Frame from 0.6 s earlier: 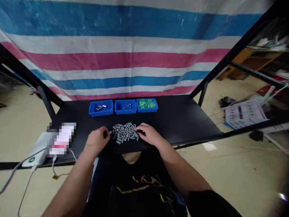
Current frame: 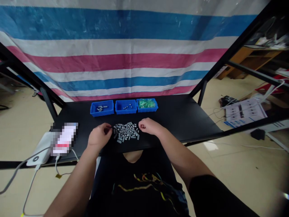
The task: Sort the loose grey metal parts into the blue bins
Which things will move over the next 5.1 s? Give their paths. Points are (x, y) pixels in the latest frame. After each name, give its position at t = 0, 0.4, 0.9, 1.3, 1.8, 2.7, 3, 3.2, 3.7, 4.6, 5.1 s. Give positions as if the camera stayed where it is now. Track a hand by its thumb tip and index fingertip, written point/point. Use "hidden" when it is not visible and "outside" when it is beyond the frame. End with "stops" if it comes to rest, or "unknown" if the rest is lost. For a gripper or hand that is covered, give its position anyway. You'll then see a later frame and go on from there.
long grey metal sleeve: hidden (136, 124) (116, 111) hidden hidden hidden hidden hidden hidden hidden hidden
short grey metal part: hidden hidden hidden (137, 125) (133, 111) hidden hidden hidden hidden hidden hidden
left hand: (111, 130)/(111, 128) (112, 137)/(112, 137) (111, 138)/(112, 138) (112, 138)/(112, 139) (113, 139)/(113, 139) (114, 141)/(114, 139) (114, 141)/(114, 139) (114, 141)/(114, 140) (113, 140)/(114, 140) (107, 137)/(107, 137) (105, 138)/(105, 138)
right hand: (142, 128)/(140, 129) (135, 128)/(137, 125) (122, 118)/(122, 114) (139, 127)/(137, 125) (134, 113)/(134, 111) (119, 109)/(121, 105) (129, 116)/(131, 116) (133, 116)/(134, 116) (141, 118)/(142, 119) (142, 133)/(141, 132) (143, 132)/(141, 130)

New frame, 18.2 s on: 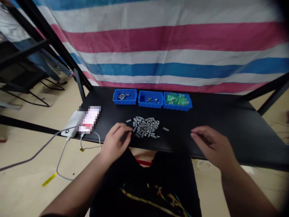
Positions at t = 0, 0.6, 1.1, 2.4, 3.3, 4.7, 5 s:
long grey metal sleeve: (129, 121) (123, 101) hidden hidden hidden hidden hidden

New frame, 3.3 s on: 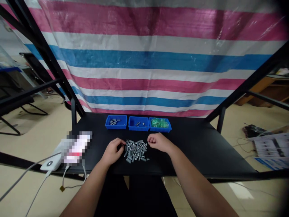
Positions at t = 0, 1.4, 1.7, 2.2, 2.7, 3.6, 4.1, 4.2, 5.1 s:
left hand: (122, 146)/(125, 145) (125, 149)/(127, 147) (124, 148)/(126, 147) (124, 148)/(126, 147) (124, 148)/(126, 147) (124, 147)/(126, 147) (126, 149)/(127, 149) (130, 159)/(131, 158) (141, 162)/(143, 161)
right hand: (148, 142)/(148, 141) (150, 158)/(149, 158) (146, 135)/(148, 133) (146, 162)/(146, 160) (149, 152)/(150, 152) (146, 156)/(143, 151) (147, 154)/(145, 153) (148, 153)/(147, 151) (144, 138)/(146, 139)

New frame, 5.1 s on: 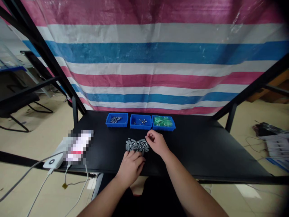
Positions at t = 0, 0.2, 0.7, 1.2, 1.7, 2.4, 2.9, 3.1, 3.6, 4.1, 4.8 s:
short grey metal part: hidden hidden (143, 158) (144, 141) hidden hidden hidden hidden hidden hidden hidden
left hand: (143, 162)/(146, 162) (143, 160)/(146, 161) (132, 160)/(133, 154) (135, 165)/(138, 158) (127, 162)/(131, 160) (128, 163)/(129, 164) (113, 125)/(114, 123) (121, 142)/(122, 142) (125, 149)/(127, 149) (128, 156)/(129, 153) (124, 154)/(127, 153)
right hand: (146, 137)/(148, 139) (153, 153)/(152, 154) (144, 159)/(143, 158) (146, 143)/(146, 143) (140, 165)/(138, 163) (150, 146)/(152, 146) (151, 152)/(149, 149) (152, 151)/(149, 148) (150, 137)/(150, 137) (150, 146)/(147, 146) (148, 147)/(148, 147)

